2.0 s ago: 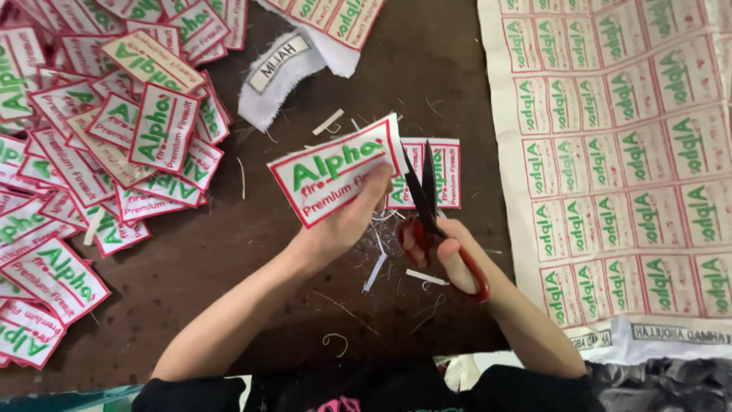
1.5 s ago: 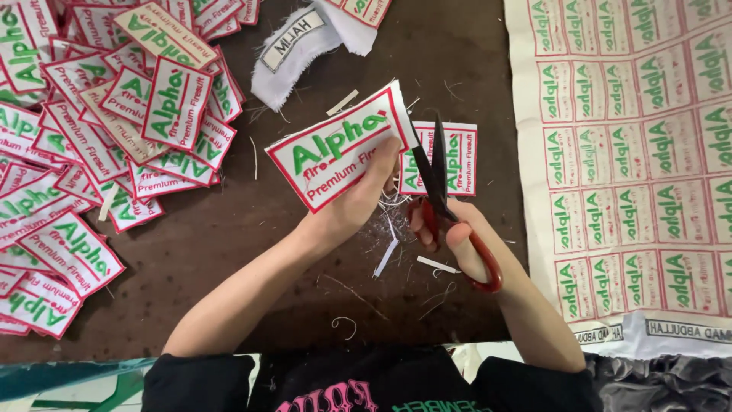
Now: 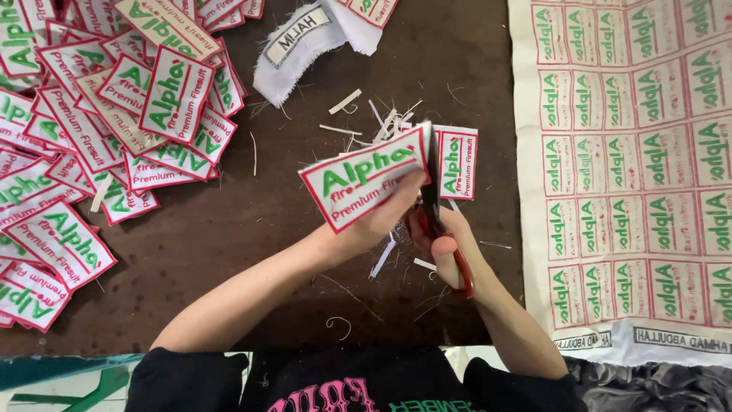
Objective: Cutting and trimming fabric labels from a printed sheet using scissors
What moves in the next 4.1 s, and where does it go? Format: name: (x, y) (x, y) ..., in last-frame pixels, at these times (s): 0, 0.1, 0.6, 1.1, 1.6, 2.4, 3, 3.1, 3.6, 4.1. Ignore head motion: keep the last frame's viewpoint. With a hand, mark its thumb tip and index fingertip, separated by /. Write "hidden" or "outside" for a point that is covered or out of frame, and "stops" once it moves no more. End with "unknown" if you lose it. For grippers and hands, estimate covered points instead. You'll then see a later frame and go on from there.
red-handled scissors: (436, 217) (436, 219) (442, 209) (432, 215) (431, 210) (461, 217) (481, 192) (486, 191) (465, 211) (457, 214)
red-bordered Alpha fabric label: (366, 177) (366, 182) (371, 182) (375, 197) (378, 204) (390, 232) (425, 181) (422, 173) (379, 132) (381, 137)
left hand: (434, 170)/(448, 168) (437, 173)/(454, 169) (340, 108)/(381, 124) (392, 174)/(400, 169) (391, 176)/(405, 178) (415, 220)/(416, 211) (432, 181)/(431, 173) (460, 211)/(458, 201) (411, 168)/(415, 165) (407, 172)/(416, 159)
right hand: (446, 249)/(415, 244) (449, 247)/(418, 243) (447, 242)/(434, 243) (416, 254)/(432, 227) (413, 253)/(439, 223) (413, 217)/(420, 226) (433, 205)/(431, 234) (446, 208)/(438, 221) (438, 226)/(456, 203) (434, 248)/(461, 216)

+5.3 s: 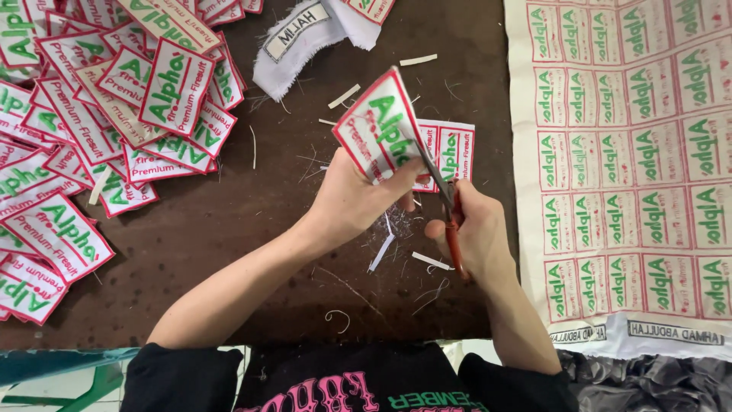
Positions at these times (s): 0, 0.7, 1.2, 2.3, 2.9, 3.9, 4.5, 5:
red-bordered Alpha fabric label: (382, 132) (387, 136) (394, 145) (385, 140) (395, 155) (404, 166) (403, 173) (406, 178)
left hand: (416, 168)/(425, 151) (420, 167)/(428, 153) (424, 177)/(434, 158) (421, 169)/(425, 148) (421, 174)/(429, 148) (423, 175)/(430, 157) (419, 169)/(421, 158) (419, 172)/(420, 165)
right hand: (426, 236)/(452, 217) (431, 243)/(444, 204) (416, 246)/(442, 218) (425, 237)/(444, 222) (428, 240)/(439, 215) (425, 237)/(445, 218) (424, 242)/(435, 214) (422, 241)/(441, 211)

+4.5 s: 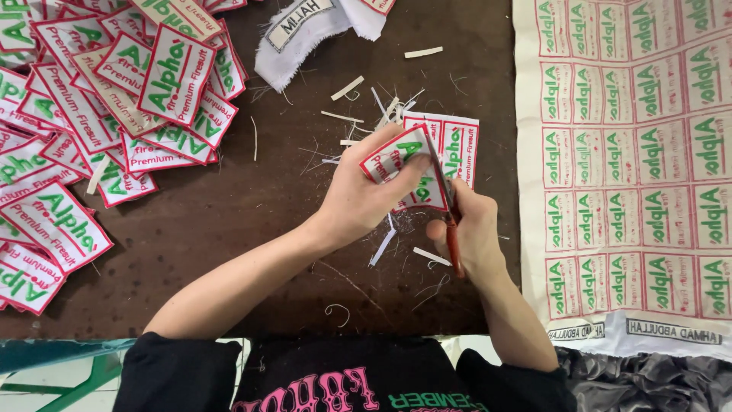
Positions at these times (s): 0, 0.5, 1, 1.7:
red-bordered Alpha fabric label: (408, 167) (411, 173) (413, 175) (418, 185)
left hand: (425, 164)/(427, 152) (425, 167)/(426, 160) (426, 168)/(427, 160) (424, 161)/(417, 167)
right hand: (427, 238)/(439, 210) (426, 236)/(445, 207) (423, 235)/(447, 215) (422, 223)/(449, 214)

